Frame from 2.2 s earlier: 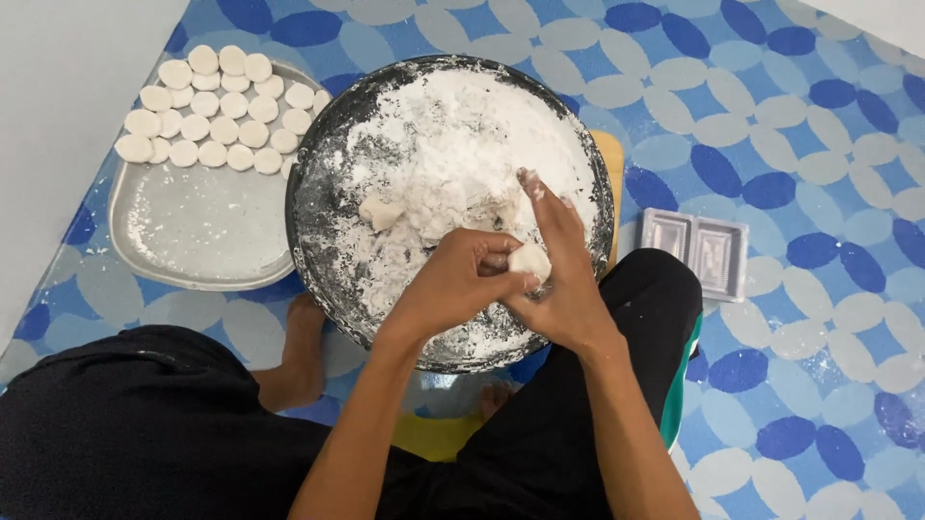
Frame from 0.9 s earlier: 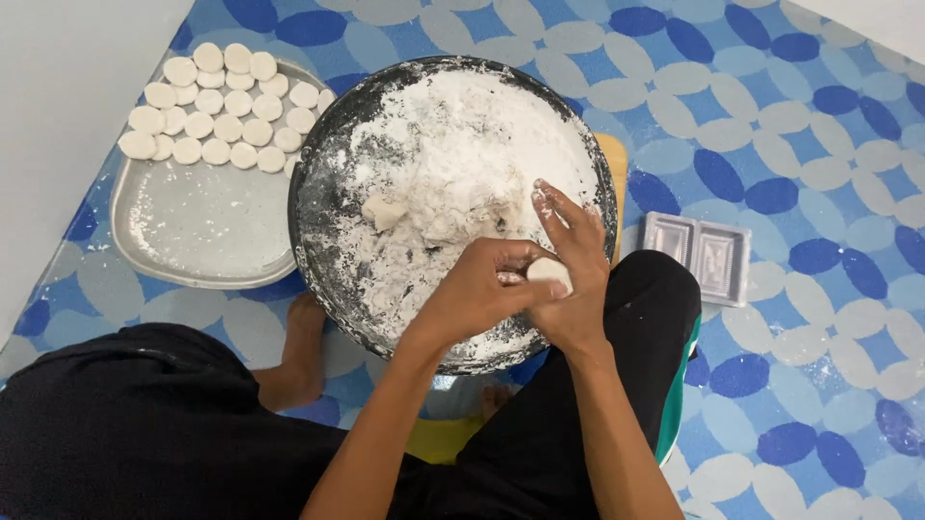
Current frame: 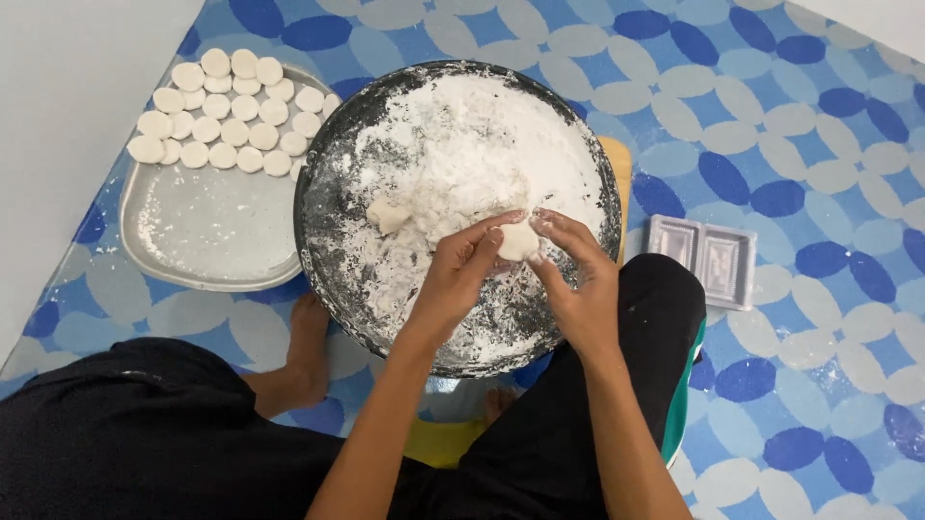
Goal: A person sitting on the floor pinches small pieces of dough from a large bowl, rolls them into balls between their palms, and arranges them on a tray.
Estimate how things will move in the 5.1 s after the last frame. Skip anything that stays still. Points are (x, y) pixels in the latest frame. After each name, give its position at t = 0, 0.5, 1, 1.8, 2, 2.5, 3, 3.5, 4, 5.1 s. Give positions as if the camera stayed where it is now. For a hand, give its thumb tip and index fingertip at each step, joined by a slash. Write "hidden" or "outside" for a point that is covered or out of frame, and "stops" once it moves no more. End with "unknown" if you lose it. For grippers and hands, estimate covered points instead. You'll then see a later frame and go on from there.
small white dough disc: (517, 240) (479, 274) (491, 282) (504, 276) (503, 276) (498, 291) (497, 283) (521, 266) (563, 289) (545, 282)
left hand: (501, 230)/(521, 211) (408, 218)/(482, 177) (408, 225)/(495, 182) (446, 222)/(530, 199) (427, 226)/(521, 177) (424, 235)/(503, 185) (415, 227)/(503, 191) (493, 219)/(526, 204) (555, 281)/(568, 286) (541, 270)/(551, 277)
right hand: (528, 257)/(533, 223) (501, 318)/(490, 276) (506, 280)/(554, 201) (474, 282)/(581, 205) (480, 272)/(565, 196) (494, 265)/(548, 191) (502, 303)/(500, 259) (508, 279)/(522, 243) (517, 304)/(569, 195) (511, 286)/(528, 218)

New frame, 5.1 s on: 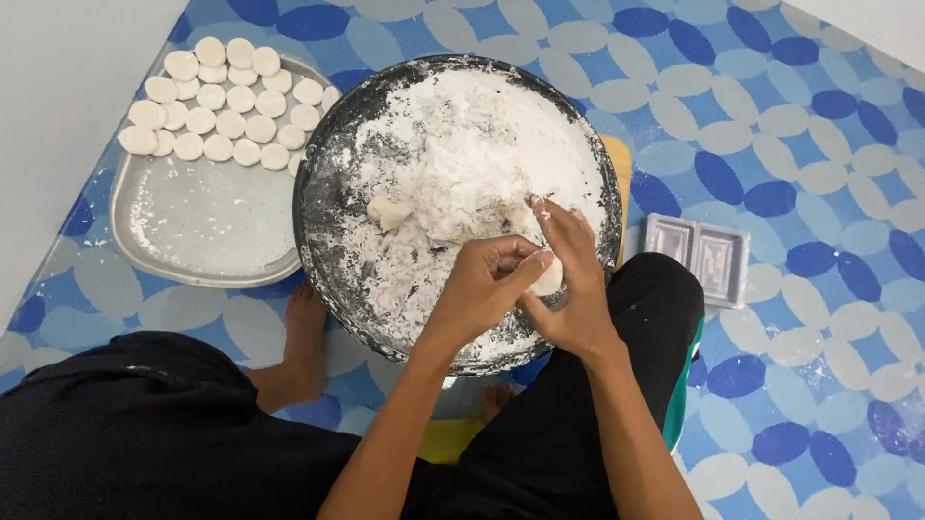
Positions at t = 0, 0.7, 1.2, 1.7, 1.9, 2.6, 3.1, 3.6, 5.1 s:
small white dough disc: (546, 274) (555, 269) (557, 282) (558, 276) (562, 271) (549, 276) (544, 287) (531, 288) hidden
left hand: (543, 263)/(552, 270) (541, 265)/(551, 262) (544, 266)/(555, 274) (549, 262)/(552, 260) (541, 277)/(547, 266) (542, 289)/(548, 276) (536, 284)/(543, 286) (525, 292)/(530, 290) (462, 261)/(467, 247)
right hand: (511, 279)/(530, 209) (518, 262)/(545, 197) (506, 263)/(529, 207) (522, 251)/(528, 217) (523, 248)/(542, 199) (506, 271)/(549, 196) (497, 268)/(530, 199) (494, 272)/(507, 224) (539, 219)/(542, 180)

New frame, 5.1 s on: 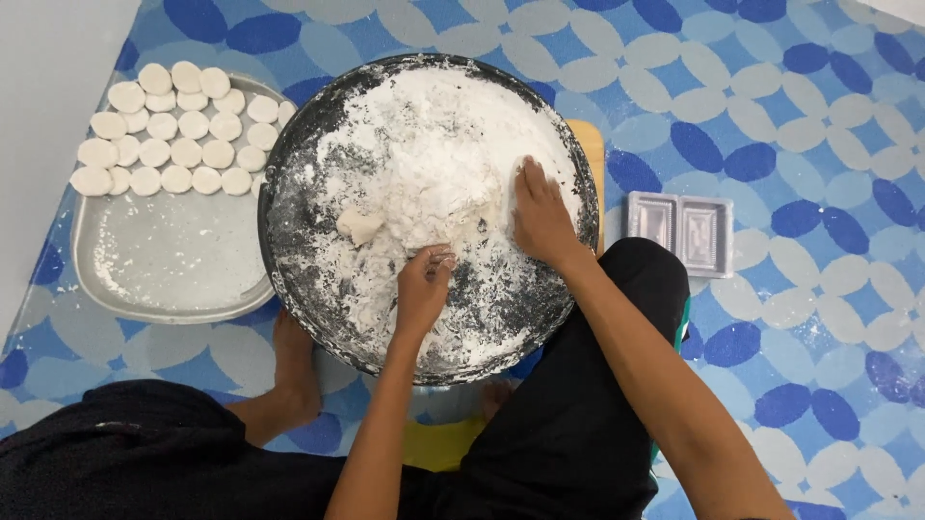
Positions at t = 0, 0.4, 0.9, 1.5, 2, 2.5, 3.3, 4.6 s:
right hand: (519, 211)/(519, 171) (524, 205)/(518, 168) (529, 197)/(509, 165) (540, 199)/(528, 160) (528, 207)/(513, 174) (522, 190)/(525, 166) (543, 185)/(538, 174) (524, 186)/(529, 167)

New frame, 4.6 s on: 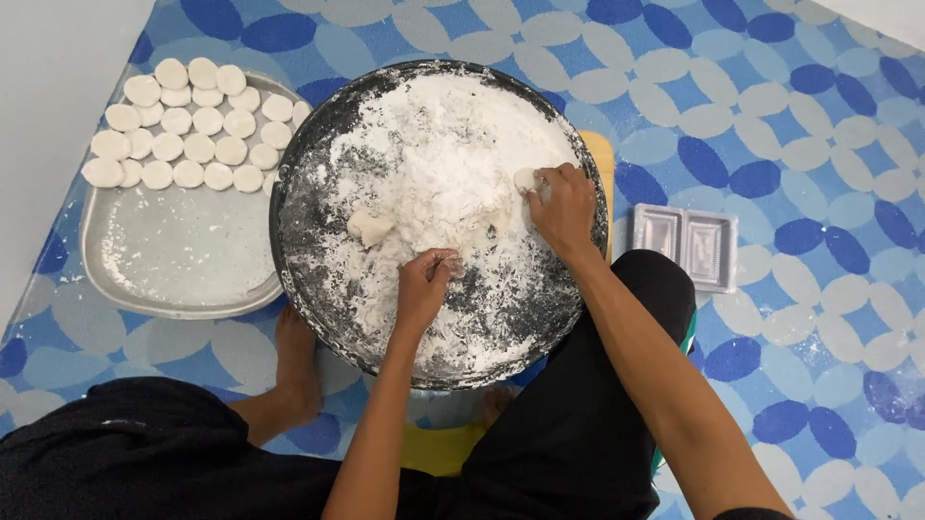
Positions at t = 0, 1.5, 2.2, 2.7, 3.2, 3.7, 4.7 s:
right hand: (533, 193)/(539, 174) (538, 187)/(536, 159) (534, 184)/(532, 165) (539, 185)/(528, 165) (541, 186)/(534, 155) (529, 184)/(538, 162) (538, 185)/(535, 147)

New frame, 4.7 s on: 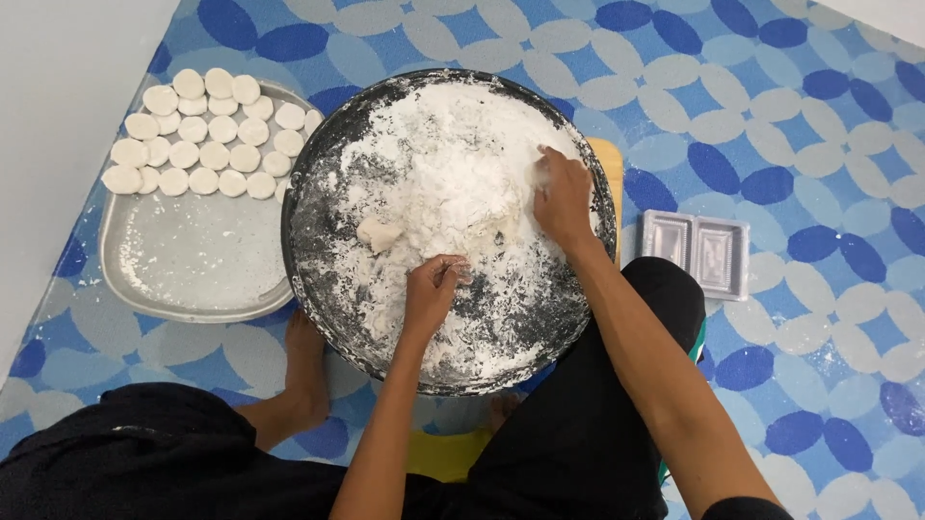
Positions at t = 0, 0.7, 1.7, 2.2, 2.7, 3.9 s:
right hand: (542, 187)/(540, 149) (535, 188)/(541, 148) (544, 190)/(547, 141) (537, 195)/(539, 146) (542, 189)/(542, 143) (553, 187)/(549, 176)

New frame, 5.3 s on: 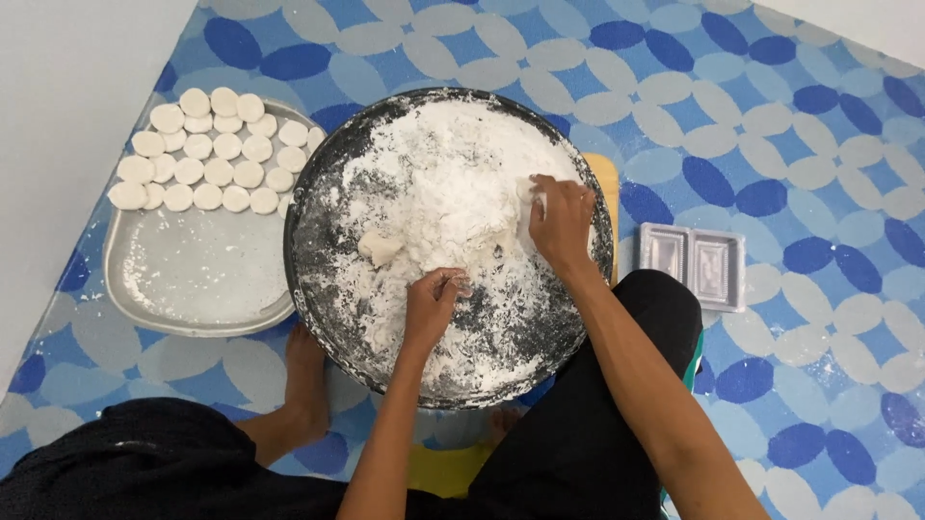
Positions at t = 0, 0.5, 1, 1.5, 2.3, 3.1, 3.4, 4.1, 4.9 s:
small white dough disc: (528, 189) (533, 176) (535, 182) (536, 188) (537, 197) (543, 195) (542, 196) (535, 197) (461, 232)
left hand: (452, 283)/(466, 274) (452, 284)/(465, 274) (453, 283)/(465, 276) (455, 284)/(468, 277) (454, 283)/(468, 275) (456, 281)/(471, 272) (456, 281)/(471, 274) (457, 279)/(470, 271) (435, 250)/(431, 233)
right hand: (539, 202)/(532, 180) (544, 202)/(548, 175) (531, 209)/(531, 179) (527, 203)/(530, 168) (531, 207)/(544, 187) (541, 209)/(547, 171) (542, 208)/(547, 173) (537, 215)/(535, 174) (474, 237)/(474, 219)

